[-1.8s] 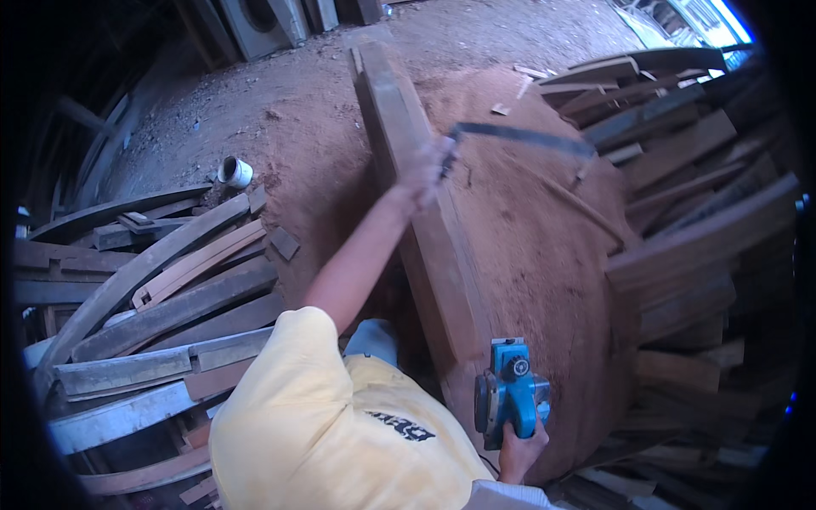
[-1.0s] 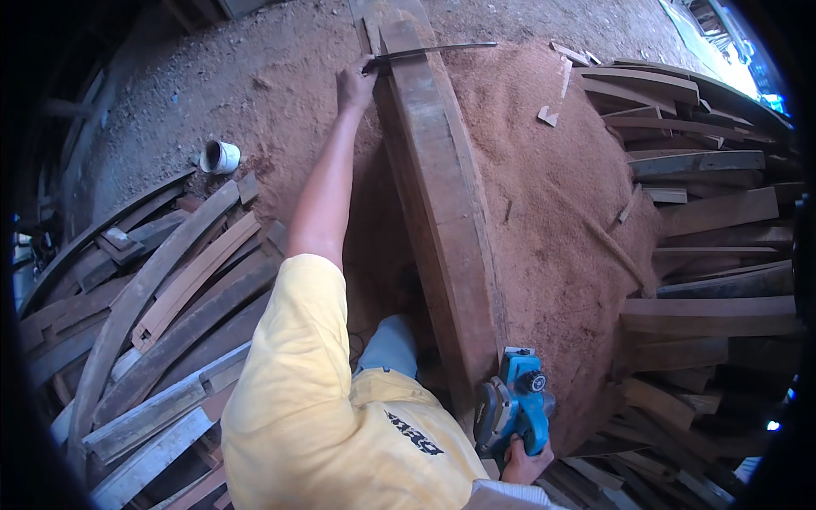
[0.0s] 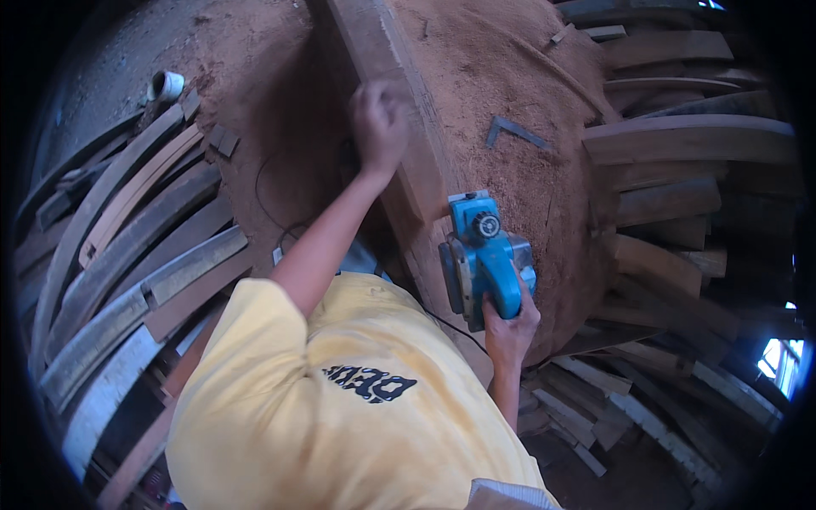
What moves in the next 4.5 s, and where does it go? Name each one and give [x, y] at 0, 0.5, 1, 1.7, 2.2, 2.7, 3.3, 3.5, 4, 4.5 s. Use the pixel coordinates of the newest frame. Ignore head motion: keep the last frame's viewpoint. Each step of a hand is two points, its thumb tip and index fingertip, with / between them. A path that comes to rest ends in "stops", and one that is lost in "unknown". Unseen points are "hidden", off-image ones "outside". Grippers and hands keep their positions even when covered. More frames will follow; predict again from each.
teal electric planer: [486, 259] [421, 99] [436, 136] [380, 7] [420, 91] [416, 86] [470, 220] [469, 198] outside outside
black power cord: [453, 328] [464, 249] [369, 241] [331, 156] [326, 197] [330, 225] [365, 244] [373, 239] [318, 112] outside
left hand: [400, 99]/[392, 89] [470, 281]/[484, 250] [325, 224]/[317, 199] [293, 127]/[301, 119] [284, 155]/[288, 138] [313, 172]/[317, 152] [351, 199]/[346, 168] [370, 196]/[367, 168] [308, 105]/[319, 100] [298, 47]/[317, 45]
right hand: [489, 297]/[509, 265] [434, 93]/[438, 76] [455, 148]/[454, 120] outside [437, 106]/[444, 78] [433, 92]/[446, 62] [484, 260]/[498, 219] [486, 237]/[497, 198] outside outside

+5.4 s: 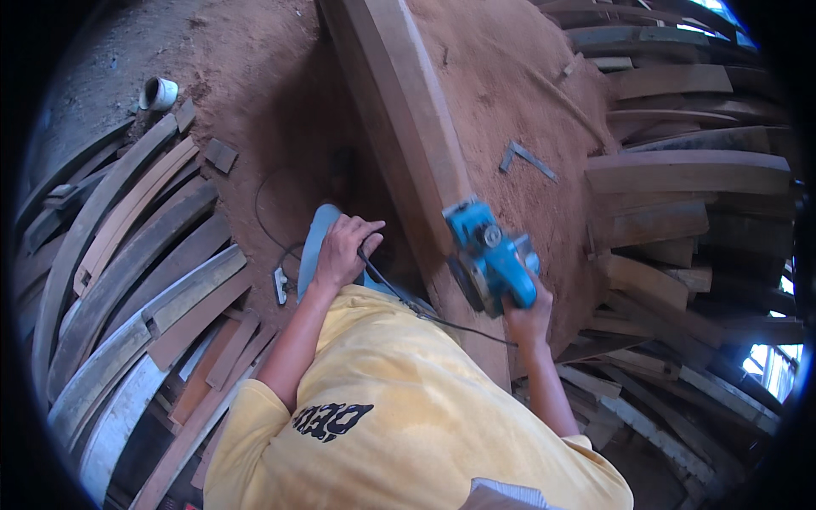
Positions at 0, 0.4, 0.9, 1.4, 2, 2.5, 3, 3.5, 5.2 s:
teal electric planer: [490, 256] [419, 56] outside outside [487, 231] [416, 30] outside outside [501, 278]
black power cord: [414, 307] [353, 236] [344, 80] [308, 147] [416, 287] [356, 215] [347, 77] [323, 138] [431, 304]
left hand: [382, 236]/[381, 224] [322, 126]/[346, 139] [286, 40]/[327, 48] [228, 104]/[265, 96] [382, 208]/[382, 200] [311, 130]/[323, 134] [287, 82]/[307, 94] [253, 106]/[281, 110] [365, 220]/[368, 213]
right hand: [507, 295]/[517, 260] [440, 60]/[446, 46] outside outside [502, 270]/[513, 229] [437, 34]/[444, 21] outside outside [518, 319]/[526, 289]

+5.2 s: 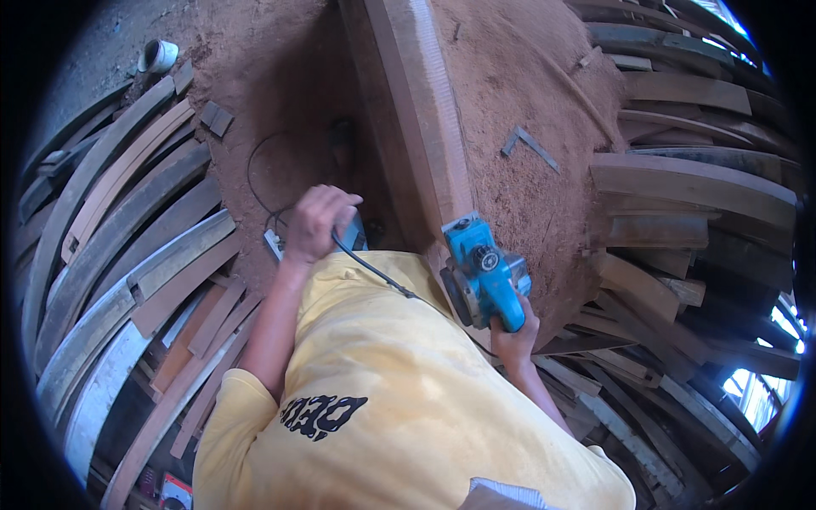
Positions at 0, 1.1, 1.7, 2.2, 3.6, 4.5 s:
teal electric planer: [483, 272] outside outside [474, 275] outside [439, 119]
black power cord: [408, 293] [353, 106] [307, 104] [388, 295] [356, 109] [403, 224]
left hand: [346, 200]/[350, 193] [278, 82]/[300, 91] [239, 100]/[267, 103] [357, 218]/[360, 217] [286, 74]/[305, 87] [294, 194]/[307, 171]
right hand: [497, 315]/[508, 286] outside outside [486, 315]/[499, 287] outside [465, 144]/[471, 126]

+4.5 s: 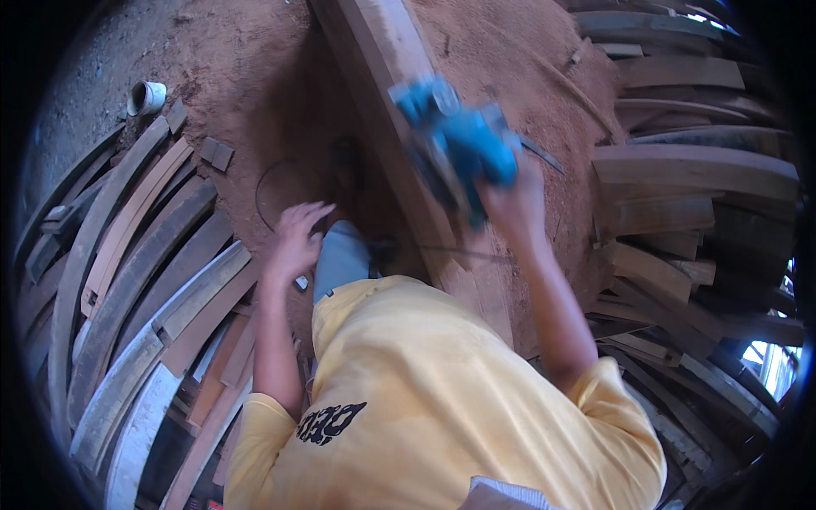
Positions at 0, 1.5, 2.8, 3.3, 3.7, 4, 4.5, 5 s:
teal electric planer: [454, 147] [452, 134] outside [487, 156] [477, 265] [464, 223] [423, 98] outside
black power cord: [427, 247] [482, 276] [382, 57] [371, 248] [431, 277] [413, 289] [411, 264] [420, 220]
left hand: [318, 229]/[328, 206] [448, 306]/[473, 283] [365, 118]/[378, 98] [329, 216]/[328, 202] [410, 214]/[415, 190] [393, 228]/[401, 206] [372, 210]/[383, 182] [396, 154]/[420, 128]
right hand: [482, 170]/[485, 151] [479, 152]/[486, 130] unknown

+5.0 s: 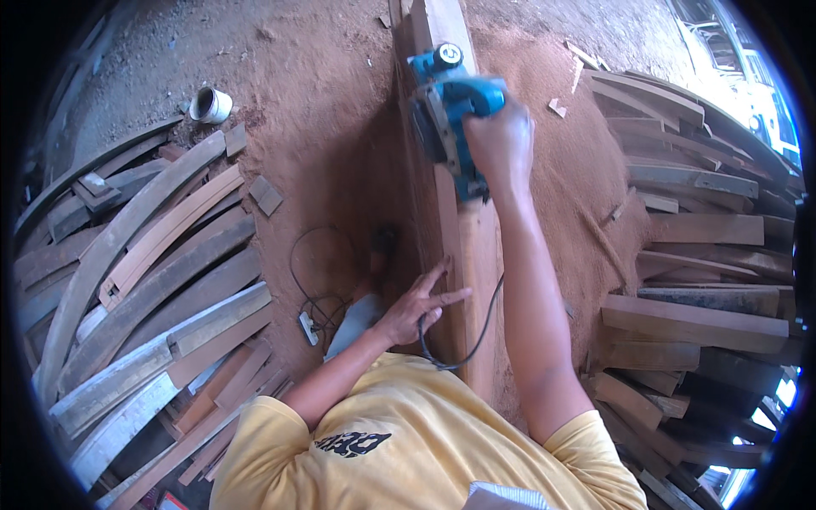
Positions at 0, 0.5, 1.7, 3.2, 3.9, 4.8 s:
teal electric planer: [454, 120] [452, 9] [512, 378] stops
curved wooden beam: [465, 210] [465, 210] [428, 197] [474, 240] [507, 270] [418, 276]
black power cord: [446, 366] [455, 240] [456, 406] stops
left hand: [442, 307]/[468, 292] [439, 269]/[450, 266] [456, 360]/[442, 319] [446, 404]/[496, 376] [446, 460]/[538, 437] [392, 385]/[413, 370]
right hand: [477, 110]/[479, 93] outside [529, 370]/[528, 373] [472, 464]/[540, 447] outside [440, 430]/[462, 391]

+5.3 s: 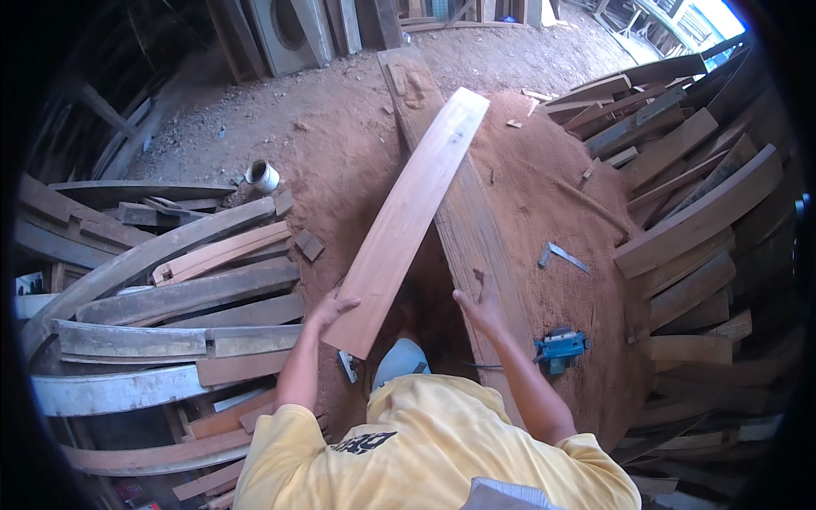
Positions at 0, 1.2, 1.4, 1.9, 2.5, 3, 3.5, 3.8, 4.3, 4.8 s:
metal try square: [562, 254] [562, 254] [562, 254] [562, 254] [580, 220] [465, 151] [459, 170] [480, 173] [545, 200] [545, 200]
curved wooden beam: [408, 217] [405, 192] [428, 200] [437, 222] [435, 204] [435, 192] [435, 192] [435, 192] [437, 197] [438, 218]
left hand: [359, 300]/[355, 292] [375, 136]/[368, 107] [387, 159]/[358, 156] [443, 203]/[405, 196] [434, 203]/[403, 194] [416, 167]/[400, 158] [414, 169]/[401, 158] [414, 168]/[398, 158] [405, 170]/[387, 174] [419, 320]/[433, 319]
right hand: [453, 293]/[477, 269] [466, 292]/[495, 244] [459, 303]/[498, 257] [534, 260]/[547, 262] [570, 216]/[577, 222] [493, 141]/[489, 147] [482, 152]/[478, 159] [505, 157]/[500, 162] [457, 331]/[489, 286] [443, 320]/[475, 282]

